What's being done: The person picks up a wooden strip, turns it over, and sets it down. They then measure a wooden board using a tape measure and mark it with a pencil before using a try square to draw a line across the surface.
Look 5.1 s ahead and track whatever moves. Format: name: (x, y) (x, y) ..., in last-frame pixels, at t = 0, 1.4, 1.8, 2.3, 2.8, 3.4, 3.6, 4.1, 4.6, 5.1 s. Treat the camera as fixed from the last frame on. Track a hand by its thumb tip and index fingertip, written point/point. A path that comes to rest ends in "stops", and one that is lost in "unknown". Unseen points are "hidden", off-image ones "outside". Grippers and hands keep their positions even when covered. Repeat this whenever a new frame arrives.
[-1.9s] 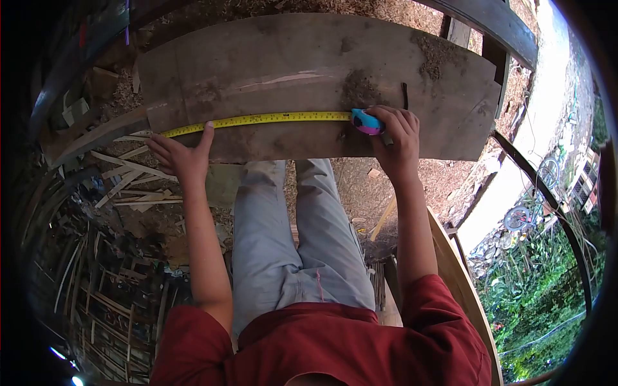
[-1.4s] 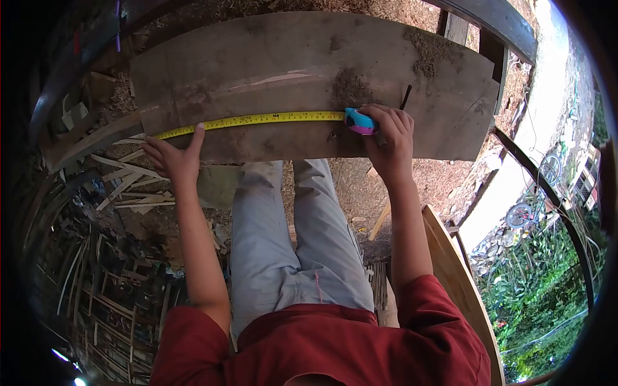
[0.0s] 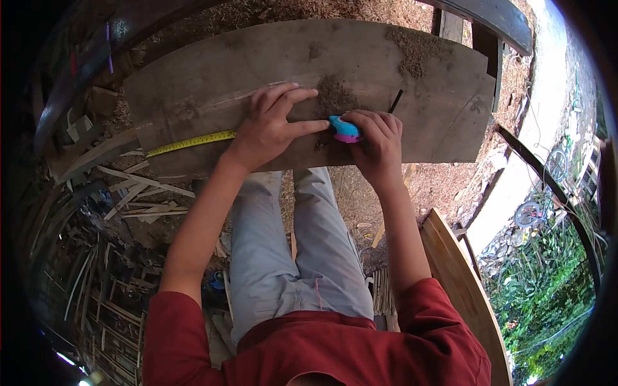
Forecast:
blue and pink tape measure: (345, 129) (336, 129) (303, 130) (268, 131) (216, 138) (190, 142) (192, 139) (186, 141) (192, 141) (276, 126)
purple pencil: (109, 47) (109, 47) (109, 47) (109, 47) (109, 47) (109, 47) (109, 47) (112, 44) (180, 111) (278, 89)
left hand: (297, 126)/(320, 126) (292, 126)/(310, 122) (254, 121)/(252, 112) (211, 136)/(206, 129) (196, 147)/(190, 138) (180, 149)/(171, 139) (184, 149)/(174, 138) (181, 146)/(170, 138) (181, 145)/(173, 136) (179, 140)/(179, 133)
right hand: (353, 137)/(347, 118) (337, 144)/(332, 115) (305, 141)/(296, 118) (272, 140)/(257, 119) (224, 145)/(208, 126) (163, 114)/(162, 99) (117, 77)/(125, 73) (110, 66)/(118, 63) (204, 150)/(185, 132) (291, 137)/(279, 114)

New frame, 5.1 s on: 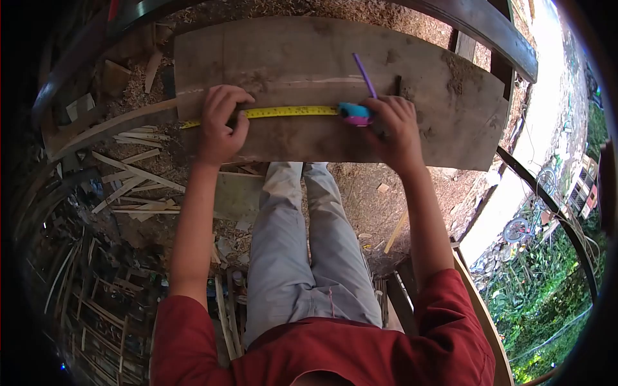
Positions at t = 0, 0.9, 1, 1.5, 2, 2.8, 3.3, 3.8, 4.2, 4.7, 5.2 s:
blue and pink tape measure: (355, 114) (398, 123) (398, 123) (404, 125) stops
purple pencil: (367, 80) (417, 96) (417, 96) (421, 99) (452, 138) (435, 175) (407, 161) (401, 158) stops
left hand: (241, 111)/(246, 102) (281, 104)/(288, 65) (306, 106)/(324, 77) (363, 118)/(386, 120) (364, 117)/(389, 121) (369, 117)/(388, 120) (369, 117)/(387, 120) (368, 125)/(387, 122) unknown
right hand: (368, 127)/(366, 102) (403, 134)/(411, 114) (404, 135)/(412, 116) (414, 137)/(416, 117) (378, 147)/(437, 128) (470, 176)/(452, 171) (396, 158)/(403, 142) (383, 142)/(392, 141) stops

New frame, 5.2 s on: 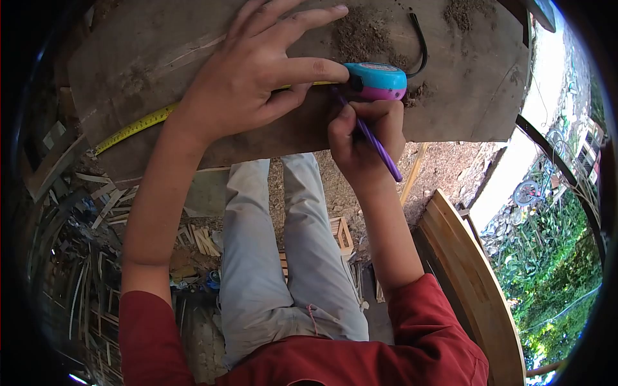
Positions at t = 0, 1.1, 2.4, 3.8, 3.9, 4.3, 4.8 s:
blue and pink tape measure: (376, 81) (235, 124) (136, 195) (150, 182) (150, 182) (209, 162) (357, 127)
purple pencil: (370, 135) (267, 130) (148, 189) (165, 182) (164, 181) (234, 160) (391, 140)
left hand: (302, 88)/(338, 80) (122, 167)/(100, 155) (103, 207)/(111, 205) (111, 185)/(110, 179) (111, 185)/(105, 178) (110, 181)/(106, 174) (109, 177)/(104, 167)
right hand: (333, 108)/(350, 107) (252, 137)/(235, 112) (158, 192)/(132, 180) (169, 187)/(148, 168) (167, 187)/(148, 169) (229, 169)/(205, 147) (370, 143)/(368, 120)

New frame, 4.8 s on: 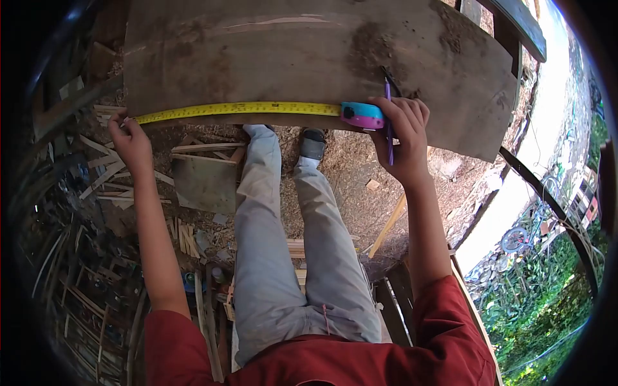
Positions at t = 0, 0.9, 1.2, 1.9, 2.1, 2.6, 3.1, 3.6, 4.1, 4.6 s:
purple pencil: (389, 121) (397, 123) (397, 126) (392, 130) (393, 130) (395, 134) (366, 180) (359, 168) stops
left hand: (128, 120)/(125, 110) (166, 98)/(161, 84) (306, 104)/(337, 104) (319, 106)/(345, 118) (320, 132)/(353, 129) (317, 135)/(351, 130) stops
right hand: (372, 125)/(372, 100) (376, 127)/(384, 94) (375, 126)/(383, 97) (370, 132)/(376, 109) (371, 131)/(377, 108) (371, 137)/(378, 111) (353, 168)/(351, 159) (341, 149)/(350, 149) stops

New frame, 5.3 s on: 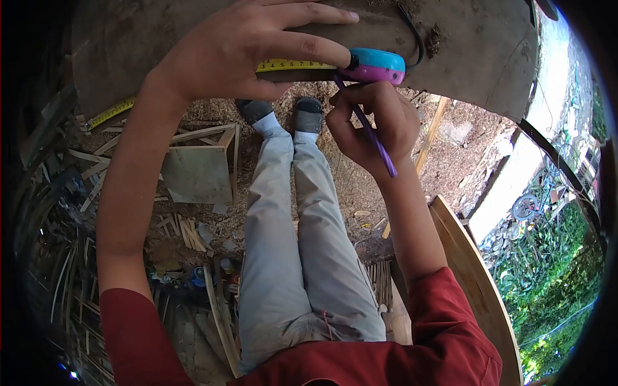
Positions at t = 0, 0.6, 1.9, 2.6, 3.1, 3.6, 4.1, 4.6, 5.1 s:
blue and pink tape measure: (376, 66) (376, 66) (110, 107) (115, 25) hidden hidden hidden hidden hidden
purple pencil: (365, 125) (366, 127) (100, 118) (90, 22) hidden hidden hidden hidden hidden
left hand: (294, 86)/(348, 68) (290, 89)/(347, 71) (67, 194)/(62, 180) (52, 131)/(49, 117) unknown
right hand: (339, 101)/(349, 99) (339, 102)/(350, 103) (103, 136)/(83, 113) (74, 47)/(90, 6) unknown

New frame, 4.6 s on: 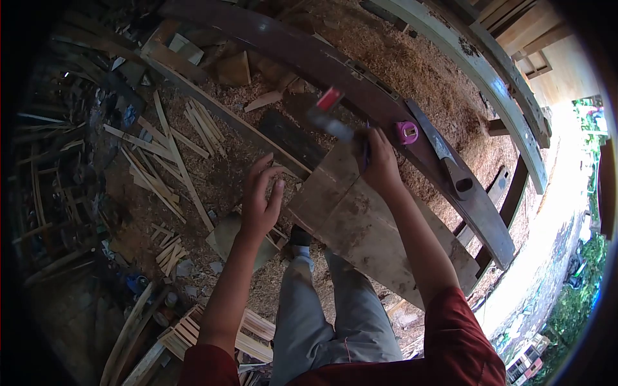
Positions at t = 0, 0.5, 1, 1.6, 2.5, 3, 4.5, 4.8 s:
purple pencil: (367, 145) (391, 253) (398, 300) (391, 293) (392, 300) (388, 298) (409, 312) (384, 315)
steel try square with red handle: (333, 125) (358, 211) (373, 233) (369, 237) (361, 221) (390, 256) (383, 296) (389, 293)
left hand: (281, 181)/(281, 169) (368, 224)/(365, 210) (375, 247)/(379, 237) (377, 248)/(382, 236) (373, 243)/(375, 227) (393, 273)/(397, 258) (358, 293)/(363, 288) (360, 293)/(364, 287)
right hand: (361, 148)/(365, 131) (380, 250)/(392, 238) (388, 295)/(403, 290) (377, 290)/(394, 284) (385, 288)/(392, 294) (389, 292)/(391, 294) (408, 304)/(415, 304) (367, 308)/(386, 310)

